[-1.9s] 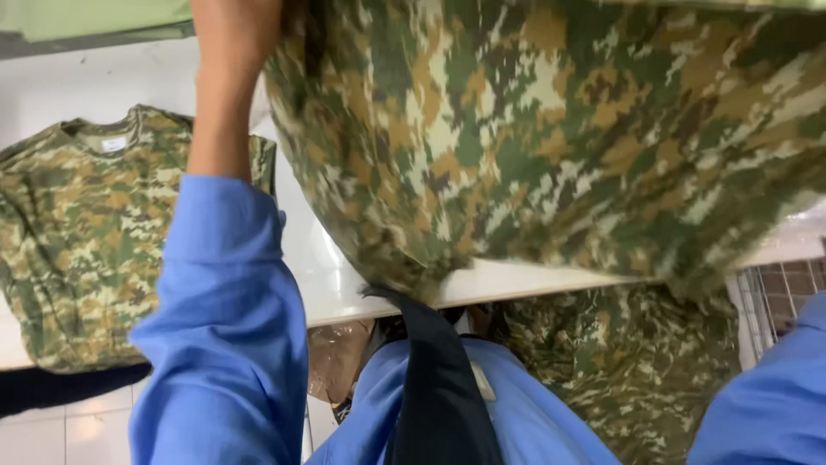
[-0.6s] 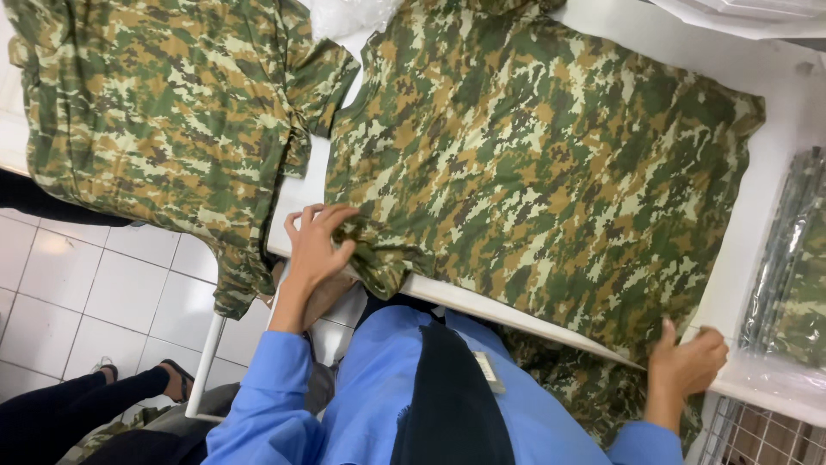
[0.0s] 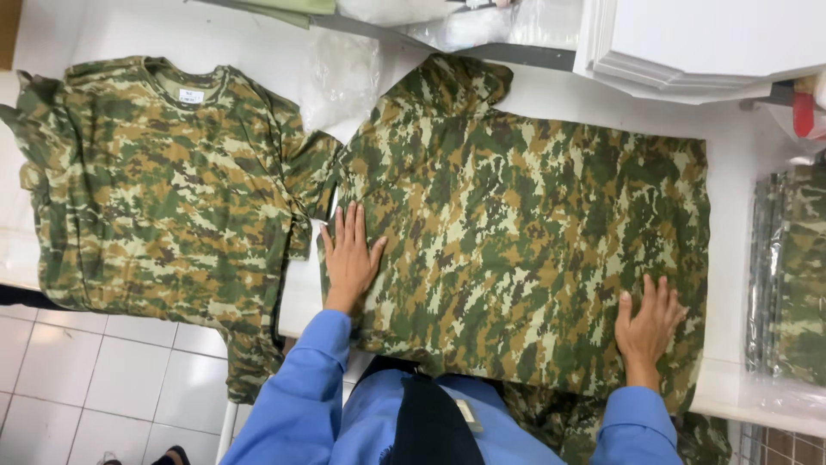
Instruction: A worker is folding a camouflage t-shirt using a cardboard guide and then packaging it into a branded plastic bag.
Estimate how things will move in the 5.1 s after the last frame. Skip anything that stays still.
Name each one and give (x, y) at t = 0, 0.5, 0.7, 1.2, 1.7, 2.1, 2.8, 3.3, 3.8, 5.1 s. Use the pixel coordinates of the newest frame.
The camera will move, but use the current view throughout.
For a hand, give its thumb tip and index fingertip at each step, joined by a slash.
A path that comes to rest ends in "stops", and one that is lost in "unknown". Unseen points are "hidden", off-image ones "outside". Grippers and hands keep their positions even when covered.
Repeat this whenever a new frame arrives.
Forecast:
white cardboard folding sheet: (716, 32) (716, 32) (716, 32) outside outside outside (485, 217) (429, 212) (421, 221) (419, 216)
left hand: (388, 243)/(360, 211) (414, 173)/(398, 135) (415, 187)/(402, 149) (497, 271)/(483, 228) (450, 299)/(436, 264) (468, 280)/(464, 248) (385, 251)/(377, 238) (312, 253)/(317, 247) (315, 270)/(319, 270) (353, 277)/(352, 255)
right hand: (628, 300)/(649, 281) (616, 277)/(642, 274) (621, 284)/(649, 274) (675, 76)/(722, 6) (732, 61)/(715, 41) (793, 15)/(779, 13) (558, 270)/(568, 244) (507, 277)/(521, 259) (495, 292)/(518, 272) (412, 366)/(415, 358)

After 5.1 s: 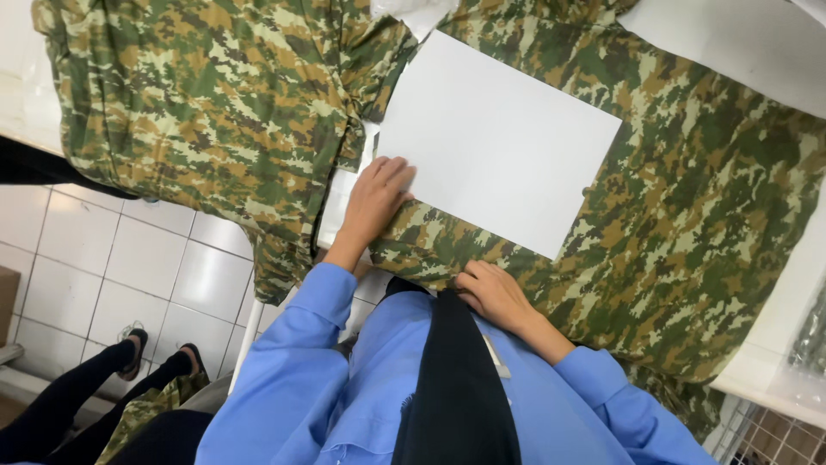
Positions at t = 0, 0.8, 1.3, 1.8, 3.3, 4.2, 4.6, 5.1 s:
camouflage t-shirt: (604, 194) (590, 196) (631, 176) (628, 187) (648, 149) (649, 146) (605, 191) (601, 192)
white cardboard folding sheet: (497, 142) (488, 145) (484, 95) stops
left hand: (412, 201)/(415, 178) (414, 205)/(419, 185) (424, 174)/(410, 171) (405, 160)/(394, 174) (537, 158)/(515, 113) (513, 146)/(514, 116) stops
right hand: (461, 302)/(465, 295) (466, 304)/(462, 301) (563, 238)/(594, 216) (758, 342)/(777, 335) (546, 138)/(544, 131) (573, 151)/(573, 153) (612, 136)/(611, 137) (588, 167)/(593, 166)

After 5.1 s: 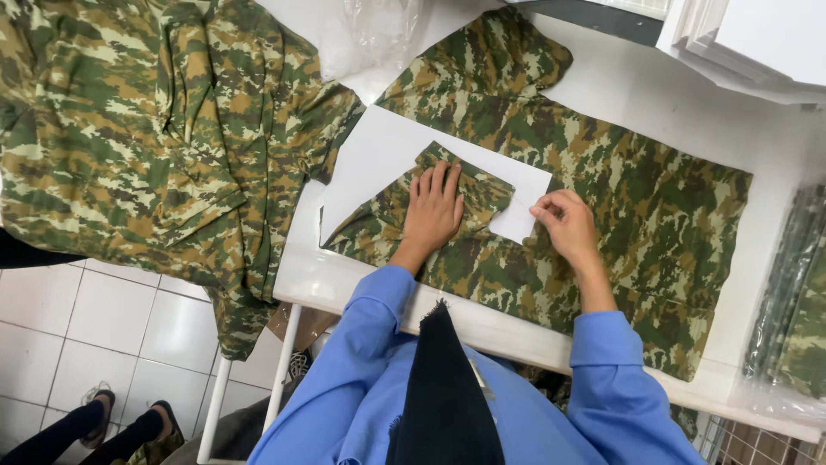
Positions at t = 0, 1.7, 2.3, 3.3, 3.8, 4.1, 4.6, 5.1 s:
camouflage t-shirt: (542, 245) (550, 217) (570, 202) (563, 208) (558, 216) (557, 209) (566, 207) (575, 226)
thread snips with pink ribbon: hidden hidden (516, 201) (511, 205) (612, 21) outside outside outside
left hand: (464, 203)/(458, 174) (494, 195)/(494, 202) (494, 194)/(495, 198) (490, 193)/(492, 198) (522, 212)/(516, 214) (390, 336)/(388, 344) (477, 80)/(484, 71) (491, 117)/(471, 119)
right hand: (534, 217)/(538, 216) (660, 24)/(643, 21) (519, 215)/(517, 206) (508, 212)/(509, 205) (600, 83)/(590, 70) unknown

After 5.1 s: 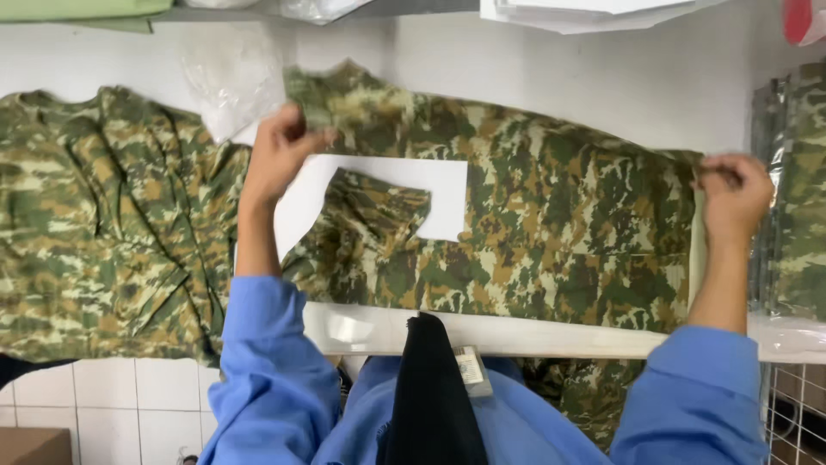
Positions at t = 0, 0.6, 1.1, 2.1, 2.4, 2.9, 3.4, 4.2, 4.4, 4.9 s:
camouflage t-shirt: (497, 213) (495, 248) (488, 239) (487, 215) (447, 235) (446, 241) (480, 210) (443, 235) stops
white cardboard folding sheet: (348, 174) (348, 174) (348, 174) (318, 208) (311, 206) (295, 208) (291, 201) (244, 247) stops
small clear plastic clip: hidden hidden hidden hidden (262, 184) (286, 242) (291, 242) (271, 244) stops
left hand: (338, 149)/(318, 158) (308, 270)/(310, 266) (320, 240)/(325, 242) (317, 243)/(317, 241) (316, 248)/(309, 238) (314, 250)/(292, 241) (312, 249)/(295, 239) (405, 243)/(399, 231) (409, 247)/(405, 243) (411, 253)/(407, 253)
right hand: (706, 185)/(700, 173) (507, 228)/(508, 223) (339, 269)/(333, 253) (224, 72)/(226, 65) (280, 184)/(272, 182) (301, 237)/(303, 238) (320, 234)/(306, 239) (616, 228)/(615, 218) (639, 234)/(638, 233) (646, 256)/(656, 251)

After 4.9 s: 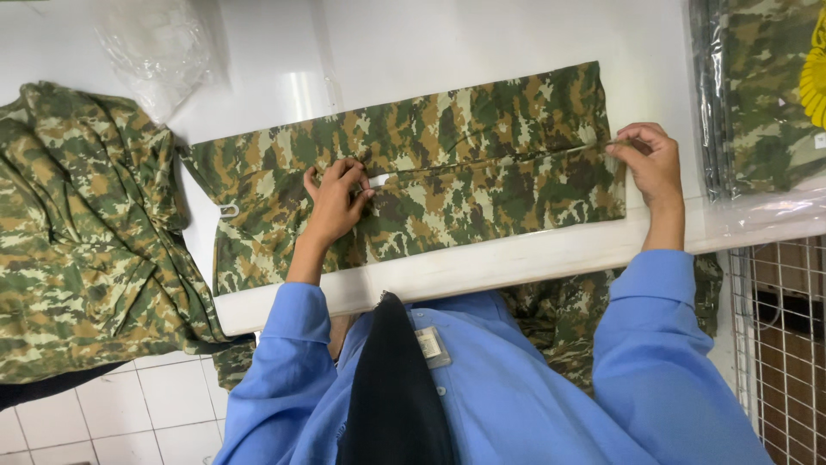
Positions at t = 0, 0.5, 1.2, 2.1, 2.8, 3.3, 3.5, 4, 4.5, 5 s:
camouflage t-shirt: (410, 178) (410, 179) (370, 158) (360, 149) (368, 161) (366, 163) (382, 160) (383, 181) (390, 188) (402, 198)
white cardboard folding sheet: (200, 217) (200, 217) (252, 192) hidden hidden (352, 288) (375, 278) (419, 293) (417, 301) (441, 307)
left hand: (371, 197)/(367, 198) (387, 186)/(393, 177) (266, 225)/(252, 210) (333, 207)/(324, 217) (403, 251)/(406, 260) (360, 255)/(356, 269) (354, 258)/(343, 236) (374, 303)/(374, 300) (379, 296)/(380, 291) (333, 156)/(304, 120)
right hand: (602, 155)/(611, 148) (601, 136)/(605, 138) (262, 175)/(275, 140) (465, 128)/(473, 120) (473, 122)/(481, 115) (397, 89)/(397, 52) (438, 182)/(452, 174) (471, 234)/(480, 236) (455, 230)/(478, 213) (457, 104)/(467, 76)

